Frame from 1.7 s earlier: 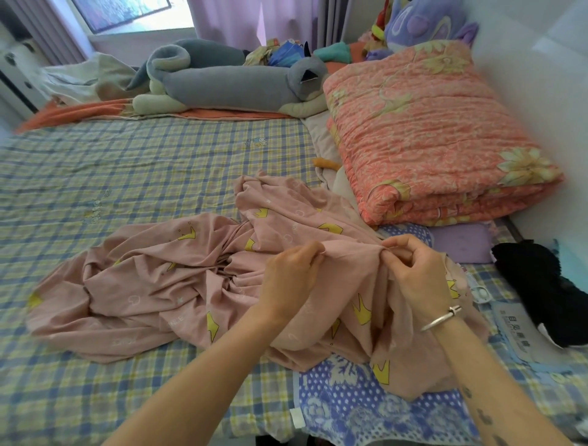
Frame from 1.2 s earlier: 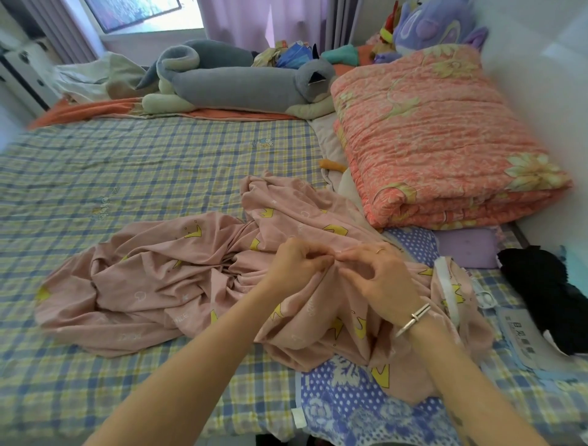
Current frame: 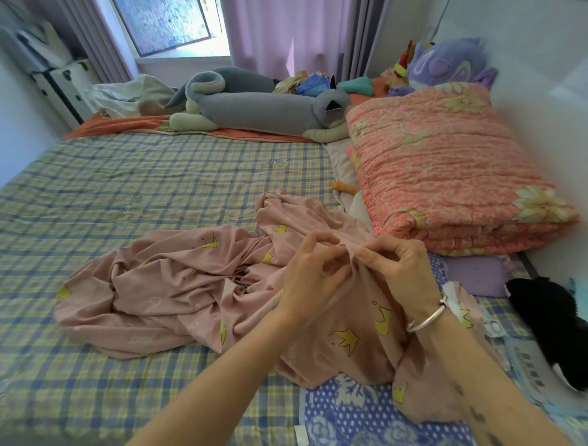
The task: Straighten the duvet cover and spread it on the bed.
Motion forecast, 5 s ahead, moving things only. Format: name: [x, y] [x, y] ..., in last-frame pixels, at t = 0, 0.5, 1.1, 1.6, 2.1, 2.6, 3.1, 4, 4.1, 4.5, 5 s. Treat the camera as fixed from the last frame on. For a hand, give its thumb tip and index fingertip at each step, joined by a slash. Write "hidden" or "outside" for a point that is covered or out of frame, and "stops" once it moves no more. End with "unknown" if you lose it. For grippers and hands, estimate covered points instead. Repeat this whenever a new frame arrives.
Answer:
pink crown-print duvet cover: [271, 280] [260, 277] [280, 306] [264, 310] [213, 312] [189, 305] [174, 304] [172, 308] [167, 307] [176, 298] [168, 256]
left hand: [357, 261]/[354, 254] [334, 255]/[326, 262] [310, 250]/[308, 255] [285, 261]/[283, 267] [236, 245]/[246, 256] [143, 250]/[160, 255] [187, 257]/[176, 271] [167, 272]/[158, 281] [162, 263]/[151, 279] [154, 273]/[141, 282] [78, 126]/[96, 138]
right hand: [352, 249]/[353, 255] [355, 256]/[355, 257] [308, 249]/[305, 243] [285, 261]/[288, 265] [227, 244]/[229, 249] [227, 222]/[231, 231] [189, 241]/[185, 258] [200, 284]/[197, 274] [204, 271]/[195, 266] [225, 225]/[211, 224] [211, 125]/[216, 130]

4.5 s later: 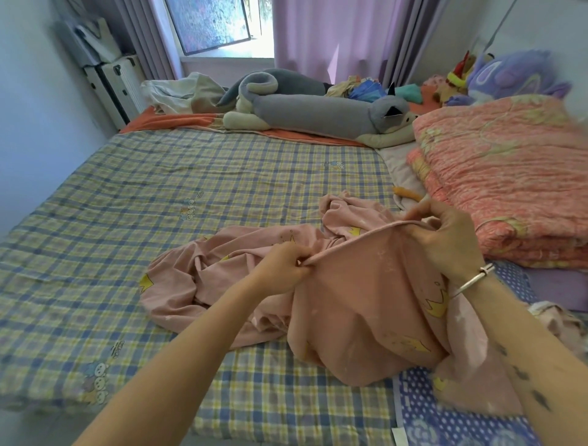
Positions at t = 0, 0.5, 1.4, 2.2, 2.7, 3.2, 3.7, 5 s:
pink crown-print duvet cover: [347, 294] [361, 253] [336, 283] [344, 280] [346, 281] [348, 277] [363, 283] [345, 278]
left hand: [308, 268]/[300, 277] [280, 124]/[280, 135] [307, 311]/[304, 321] [310, 297]/[302, 299] [300, 313]/[306, 311] [299, 299]/[305, 299] [303, 295]/[308, 279] [292, 254]/[291, 249]
right hand: [397, 225]/[401, 224] [447, 130]/[443, 134] [305, 311]/[297, 308] [319, 313]/[314, 311] [325, 305]/[323, 306] [308, 313]/[306, 293] [311, 281]/[315, 285] [328, 237]/[320, 248]

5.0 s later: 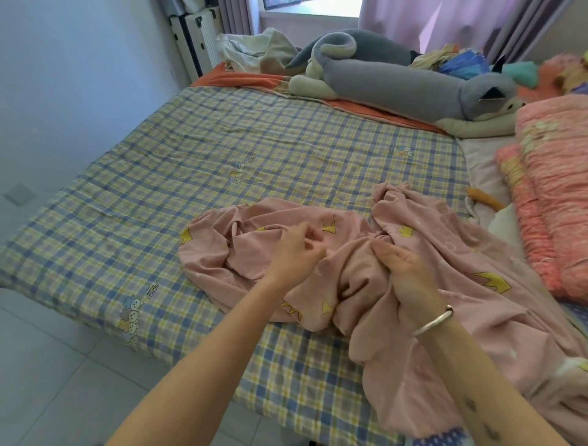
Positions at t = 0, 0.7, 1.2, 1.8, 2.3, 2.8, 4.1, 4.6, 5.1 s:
pink crown-print duvet cover: [381, 290] [397, 291] [380, 283] [384, 283] [388, 261] [340, 263] [239, 231] [256, 242] [267, 251]
left hand: [326, 246]/[325, 240] [302, 226]/[309, 237] [281, 253]/[269, 259] [316, 198]/[311, 200] [308, 226]/[306, 222] [237, 201]/[244, 204] [150, 145]/[146, 144] [161, 167]/[155, 173] [230, 248]/[238, 243]
right hand: [372, 237]/[359, 248] [412, 255]/[411, 248] [359, 206]/[350, 209] [400, 247]/[405, 243] [329, 236]/[325, 236] [311, 230]/[300, 232] [219, 183]/[227, 198] [249, 192]/[240, 201] [275, 195]/[259, 189]

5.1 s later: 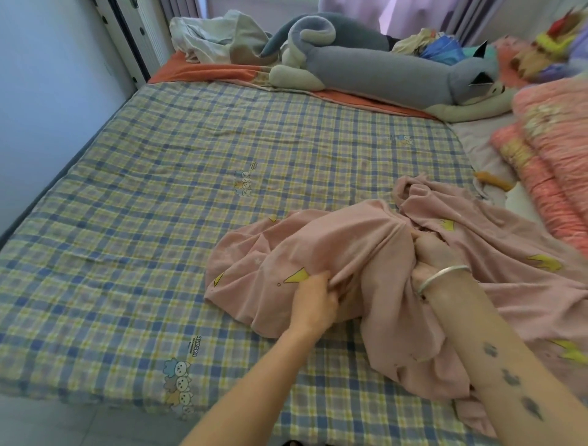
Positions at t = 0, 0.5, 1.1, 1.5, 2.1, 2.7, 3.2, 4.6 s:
pink crown-print duvet cover: [400, 290] [409, 298] [405, 302] [405, 305] [413, 305] [422, 312] [424, 318] [442, 329]
left hand: [335, 289]/[340, 281] [301, 240]/[305, 254] [296, 236]/[296, 241] [289, 242]/[292, 235] [294, 282]/[299, 272] [305, 268]/[313, 268] [293, 282]/[298, 273] [279, 237]/[296, 245]
right hand: [395, 223]/[376, 218] [297, 284]/[306, 271] [300, 266]/[297, 254] [291, 268]/[286, 264] [312, 271]/[310, 273] [323, 274]/[327, 278] [325, 284]/[329, 288] [335, 239]/[345, 246]

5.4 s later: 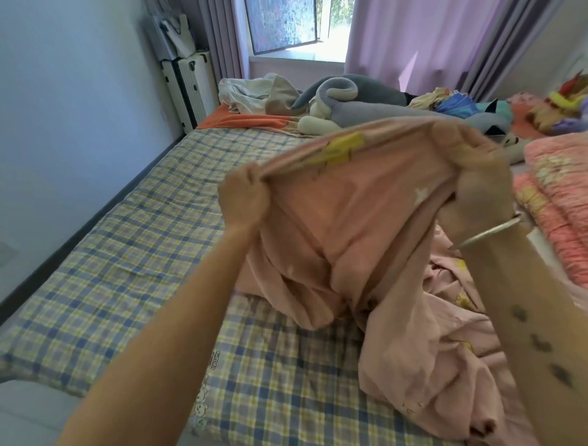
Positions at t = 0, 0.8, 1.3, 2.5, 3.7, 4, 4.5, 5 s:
pink crown-print duvet cover: [409, 290] [376, 308] [390, 325] [407, 323] [410, 321] [414, 325] [357, 309] [279, 275]
left hand: [250, 173]/[266, 178] [287, 250]/[290, 262] [269, 233]/[288, 243] [259, 218]/[276, 217] [307, 262]/[309, 269] [270, 255]/[273, 270] [198, 223]/[203, 237] [82, 205]/[91, 216]
right hand: [432, 118]/[427, 126] [310, 223]/[308, 217] [312, 246]/[315, 241] [328, 241]/[342, 251] [311, 238]/[305, 254] [329, 244]/[328, 249] [217, 249]/[213, 231] [180, 236]/[179, 245]

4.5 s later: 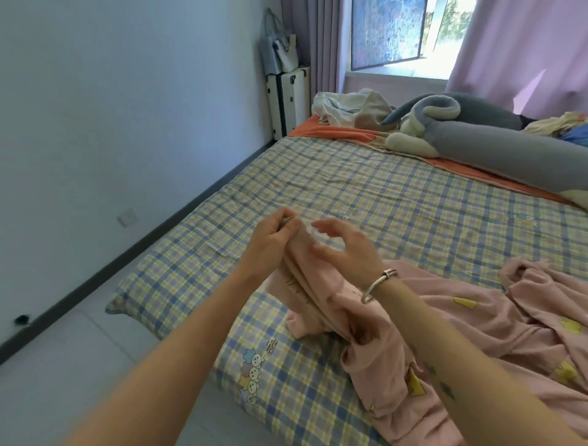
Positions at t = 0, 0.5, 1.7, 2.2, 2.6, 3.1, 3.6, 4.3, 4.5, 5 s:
pink crown-print duvet cover: [441, 331] [359, 280] [258, 110] [270, 194] [235, 235] [216, 275] [228, 269] [256, 276] [258, 277] [256, 260]
left hand: [298, 216]/[302, 229] [212, 187]/[218, 197] [185, 53]/[186, 54] [183, 173]/[173, 174] [126, 212]/[133, 206] [157, 248]/[163, 245] [222, 248]/[225, 241] [239, 242]/[235, 246] [250, 253]/[248, 249] [248, 219]/[242, 226]
right hand: [308, 243]/[306, 227] [274, 226]/[272, 234] unknown

